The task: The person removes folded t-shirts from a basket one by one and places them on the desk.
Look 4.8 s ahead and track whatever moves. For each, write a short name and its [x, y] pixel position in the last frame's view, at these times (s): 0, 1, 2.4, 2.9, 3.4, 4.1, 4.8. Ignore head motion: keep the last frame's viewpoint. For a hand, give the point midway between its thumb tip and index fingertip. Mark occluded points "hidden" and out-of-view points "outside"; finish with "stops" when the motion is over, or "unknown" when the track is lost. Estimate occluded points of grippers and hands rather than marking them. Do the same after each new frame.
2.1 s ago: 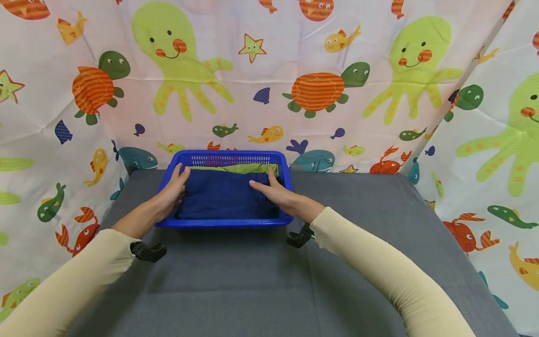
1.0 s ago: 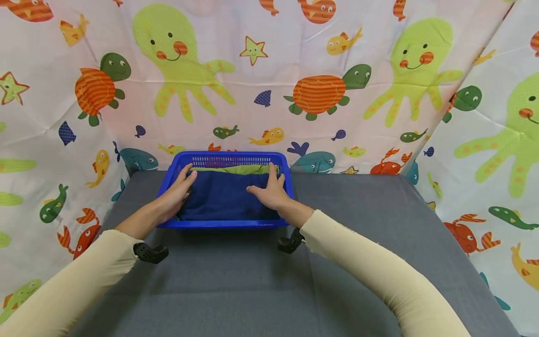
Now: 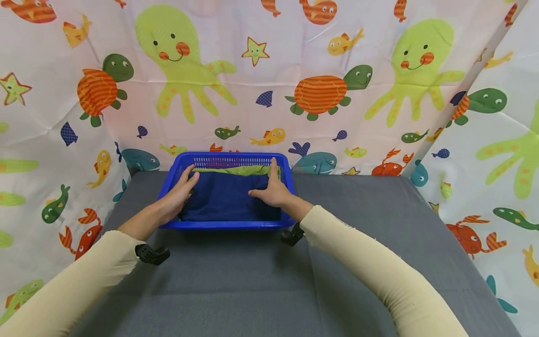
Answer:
folded navy blue t-shirt: [230, 197] [229, 196] [231, 195] [232, 196] [233, 195] [232, 184] [243, 175]
right hand: [264, 173] [256, 178] [264, 173] [265, 178] [264, 179] [268, 167] [281, 154]

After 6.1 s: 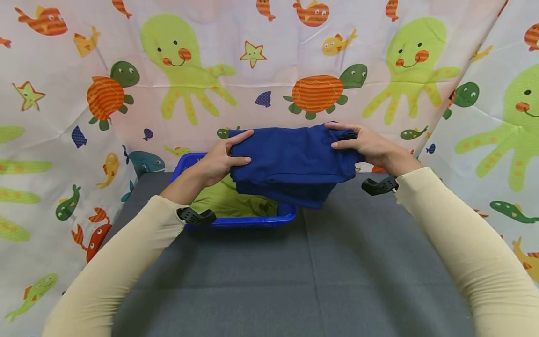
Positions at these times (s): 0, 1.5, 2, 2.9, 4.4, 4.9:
folded navy blue t-shirt: [292, 163] [351, 168] [364, 168] [366, 182] [358, 183] [353, 189]
left hand: [254, 145] [315, 156] [326, 159] [330, 170] [323, 159] [321, 161]
right hand: [328, 135] [377, 140] [382, 144] [382, 155] [380, 152] [378, 156]

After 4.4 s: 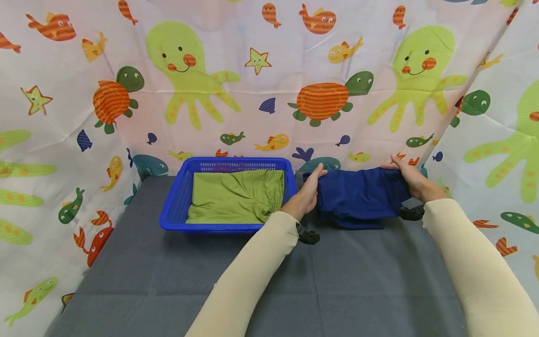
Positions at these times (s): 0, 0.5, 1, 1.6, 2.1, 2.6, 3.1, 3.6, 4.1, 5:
folded navy blue t-shirt: [360, 196] [355, 201] [350, 200] stops
left hand: [326, 167] [325, 169] [323, 168] [314, 168] [280, 177] [239, 182] [214, 179] [204, 173] [203, 175] [217, 177]
right hand: [386, 161] [384, 166] [387, 166] [372, 164] [333, 178] [292, 183] [272, 178] [273, 174] [274, 174] [259, 179]

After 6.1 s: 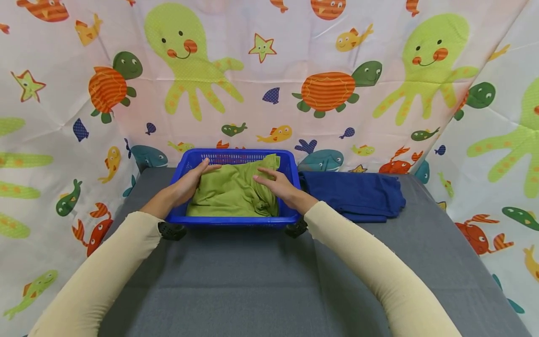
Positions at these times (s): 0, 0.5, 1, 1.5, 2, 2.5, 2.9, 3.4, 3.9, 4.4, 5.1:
folded lime green t-shirt: [236, 189] [236, 188] [236, 192] [235, 192] [235, 191] [234, 191] [235, 192] [242, 192] [248, 183] [260, 169] [297, 166]
left hand: [220, 162] [224, 160] [219, 163] [221, 163] [222, 162] [225, 167] [222, 168] [220, 176] [221, 166] [228, 149] [260, 147]
right hand: [258, 172] [258, 176] [255, 180] [254, 181] [256, 176] [254, 175] [260, 163] [265, 168] [277, 158] [291, 143] [327, 138]

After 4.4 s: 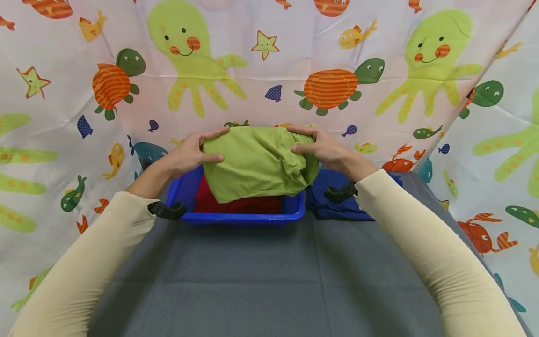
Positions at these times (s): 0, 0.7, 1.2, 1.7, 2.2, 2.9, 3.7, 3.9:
folded lime green t-shirt: [259, 163] [295, 160] [330, 171] [366, 181] [396, 200] [420, 220] [433, 247] [431, 248]
left hand: [230, 143] [261, 142] [292, 150] [325, 159] [355, 178] [379, 199] [392, 229] [387, 234]
right hand: [292, 139] [327, 134] [360, 143] [395, 153] [420, 174] [440, 194] [448, 217] [444, 221]

